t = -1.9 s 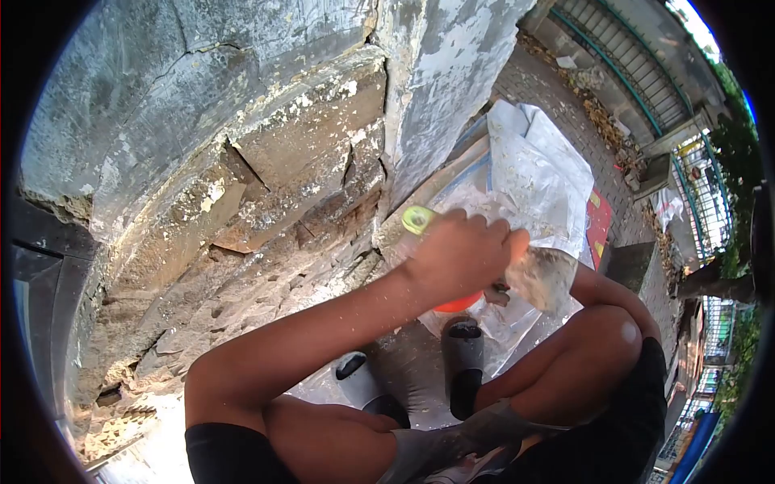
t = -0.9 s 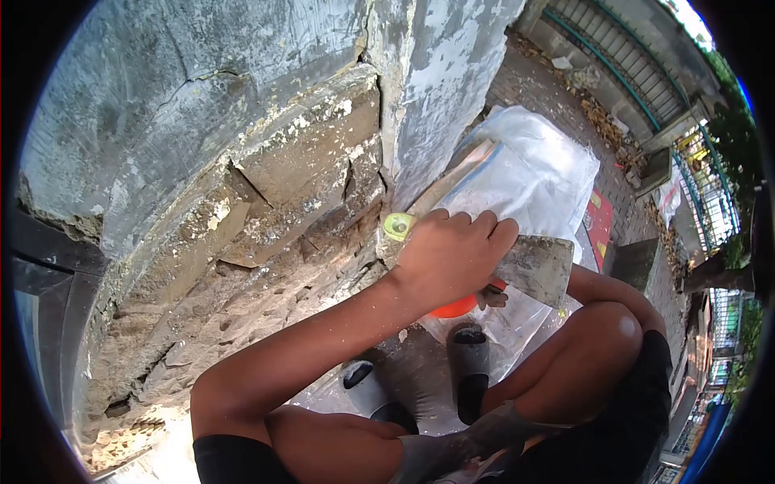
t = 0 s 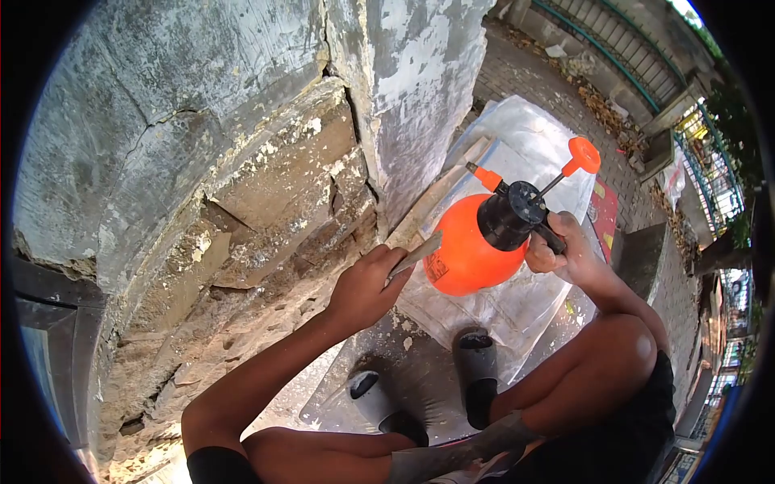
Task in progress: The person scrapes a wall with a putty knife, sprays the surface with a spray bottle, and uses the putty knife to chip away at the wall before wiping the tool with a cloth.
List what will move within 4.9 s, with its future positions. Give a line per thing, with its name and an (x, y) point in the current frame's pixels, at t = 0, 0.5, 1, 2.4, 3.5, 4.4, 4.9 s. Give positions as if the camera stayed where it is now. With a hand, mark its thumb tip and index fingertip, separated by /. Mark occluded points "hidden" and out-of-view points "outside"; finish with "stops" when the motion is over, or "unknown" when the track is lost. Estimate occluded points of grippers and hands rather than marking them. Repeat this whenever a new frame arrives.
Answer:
putty knife with yellow-green handle: (401, 265) (393, 279) (383, 307) (377, 234) (454, 172) stops
orange pump spray bottle: (484, 238) (487, 238) (509, 230) (478, 257) (515, 270) (497, 260) (459, 304)
left hand: (411, 266)/(402, 261) (398, 286)/(390, 283) (383, 318)/(382, 307) (389, 241)/(371, 265) (492, 165)/(483, 163) (525, 308)/(517, 288) (478, 367)/(467, 350)
right hand: (555, 210)/(554, 260) (541, 194)/(546, 239) (556, 180)/(560, 221) (506, 272)/(521, 298) (465, 214)/(452, 205) (464, 176)/(463, 190) (466, 171)/(462, 180)

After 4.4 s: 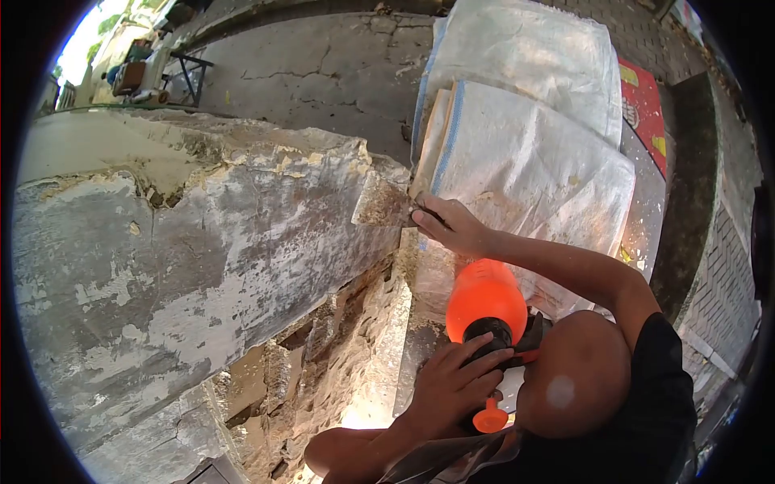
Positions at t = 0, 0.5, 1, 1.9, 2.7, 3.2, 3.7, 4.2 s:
putty knife with yellow-green handle: (402, 209) (402, 202) (394, 203) (378, 203) (379, 206) (376, 202) (360, 220) (368, 216)
orange pump spray bottle: (487, 315) (462, 353) (457, 366) (463, 369) stops
left hand: (502, 398)/(494, 377) (458, 444)/(447, 432) (451, 460)/(455, 442) (387, 425)/(393, 408) (280, 374)/(233, 330) (291, 362)/(281, 343) (287, 345)/(290, 334) (283, 337)/(286, 327)
right hand: (416, 215)/(429, 221) (417, 203)/(424, 205) (407, 205)/(423, 216) (392, 202)/(412, 220) (390, 200)/(411, 218) (381, 200)/(397, 215) (369, 217)/(392, 226) (370, 214)/(409, 231)

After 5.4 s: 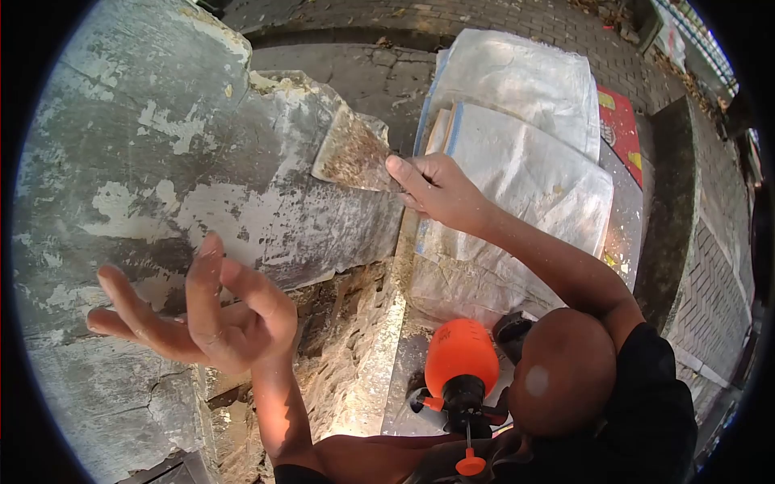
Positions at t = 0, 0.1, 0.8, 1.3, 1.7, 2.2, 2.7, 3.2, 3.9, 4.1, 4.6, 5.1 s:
putty knife with yellow-green handle: (377, 165) (369, 156) (367, 168) (370, 164) (383, 182) (382, 183) (388, 178) (386, 172) (376, 148) (387, 169) (386, 178) (381, 164)
left hand: (219, 260)/(199, 243) (218, 266)/(195, 252) (225, 291)/(224, 247) (223, 309)/(218, 254) (207, 302)/(206, 254) (208, 302)/(205, 254) (206, 304)/(205, 255) (197, 312)/(194, 266) (227, 362)/(199, 274) (213, 342)/(190, 271) (195, 345)/(185, 289) (200, 340)/(191, 269)
right hand: (389, 160)/(423, 204) (389, 154)/(424, 198) (378, 155)/(418, 197) (395, 172)/(423, 210) (397, 180)/(427, 216) (399, 180)/(433, 217) (403, 178)/(432, 213) (397, 169)/(429, 206) (395, 153)/(428, 198) (401, 169)/(428, 211) (401, 176)/(432, 213) (398, 168)/(427, 213)

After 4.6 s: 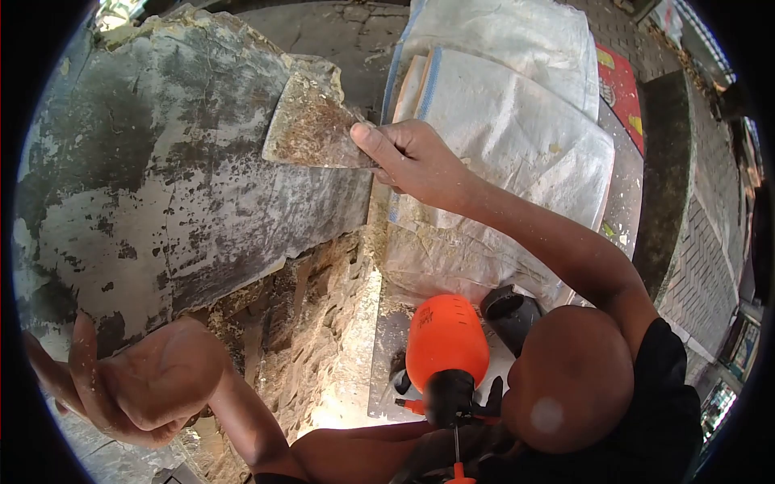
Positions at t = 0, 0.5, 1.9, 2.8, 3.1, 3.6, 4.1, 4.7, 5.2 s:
putty knife with yellow-green handle: (338, 136) (326, 118) (364, 166) (364, 152) (362, 141) (369, 152) (371, 154) (360, 118) (362, 146)
left hand: (112, 403)/(84, 337) (106, 405)/(83, 312) (91, 394)/(87, 295) (100, 402)/(90, 292) (101, 407)/(88, 290) (93, 392)/(91, 290) (103, 398)/(92, 283) (106, 400)/(96, 281) (94, 384)/(95, 280)
right hand: (356, 131)/(403, 179) (349, 121)/(394, 180) (376, 156)/(401, 202) (379, 149)/(404, 194) (379, 144)/(401, 186) (382, 149)/(405, 188) (383, 143)/(409, 187) (378, 123)/(403, 168) (377, 141)/(404, 183)

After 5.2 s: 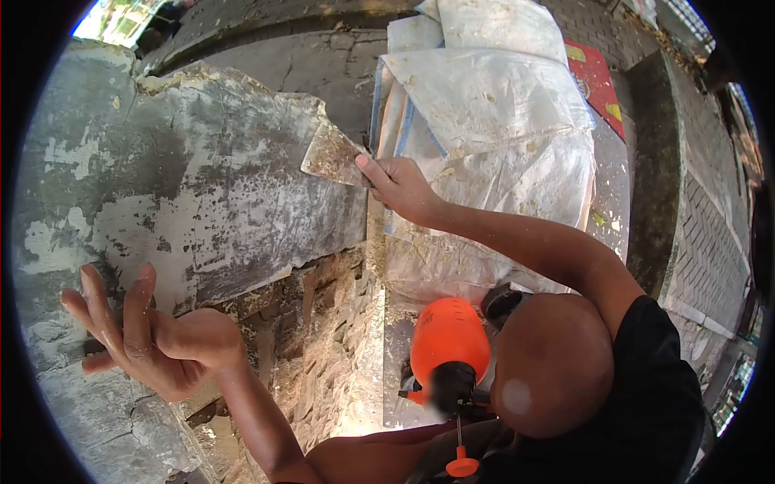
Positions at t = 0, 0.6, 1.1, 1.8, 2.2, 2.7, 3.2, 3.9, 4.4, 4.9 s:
putty knife with yellow-green handle: (350, 166) (345, 159) (346, 160) (344, 151) (346, 167) (347, 166) (349, 167) (345, 162) (352, 125) (339, 173)
left hand: (128, 337)/(137, 264) (130, 337)/(136, 264) (130, 334)/(139, 265) (131, 334)/(138, 261) (129, 325)/(135, 260) (136, 314)/(140, 257) (138, 318)/(143, 257) (136, 314)/(140, 258) (141, 315)/(147, 255) (143, 306)/(152, 252)
right hand: (362, 160)/(390, 194) (357, 153)/(385, 192) (358, 156)/(386, 200) (357, 150)/(381, 195) (355, 155)/(379, 202) (358, 165)/(386, 210) (361, 162)/(388, 198) (356, 157)/(383, 201) (352, 126)/(368, 173) (351, 171)/(376, 216)

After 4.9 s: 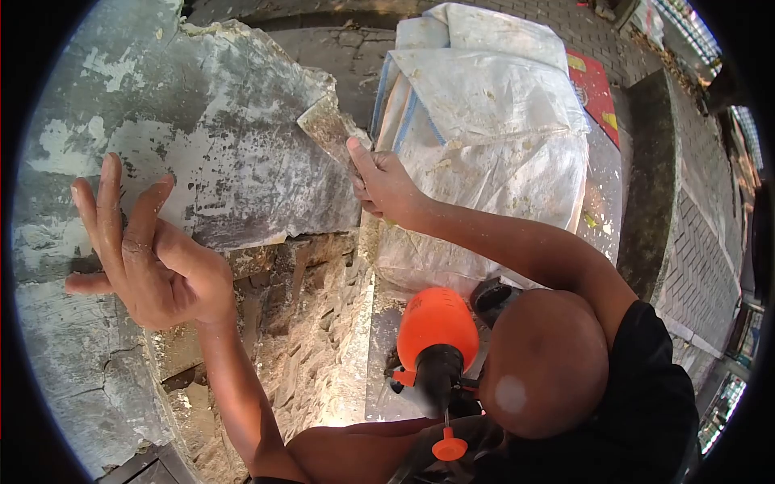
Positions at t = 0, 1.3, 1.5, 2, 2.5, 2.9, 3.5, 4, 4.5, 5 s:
putty knife with yellow-green handle: (343, 145) (360, 147) (354, 150) (356, 137) (359, 136) (354, 138) (354, 138) (351, 136) (343, 122) (322, 118)
left hand: (140, 224)/(160, 176) (137, 227)/(156, 180) (137, 230)/(153, 184) (137, 227)/(155, 180) (139, 225)/(156, 177) (139, 225)/(159, 178) (136, 231)/(151, 179) (132, 235)/(148, 184) (138, 240)/(153, 187) (133, 232)/(155, 182)
right hand: (354, 144)/(374, 190) (367, 139)/(391, 173) (364, 144)/(388, 175) (367, 132)/(393, 164) (365, 129)/(391, 165) (363, 131)/(390, 171) (363, 133)/(388, 167) (359, 129)/(387, 160) (356, 122)/(381, 154) (336, 111)/(368, 150)

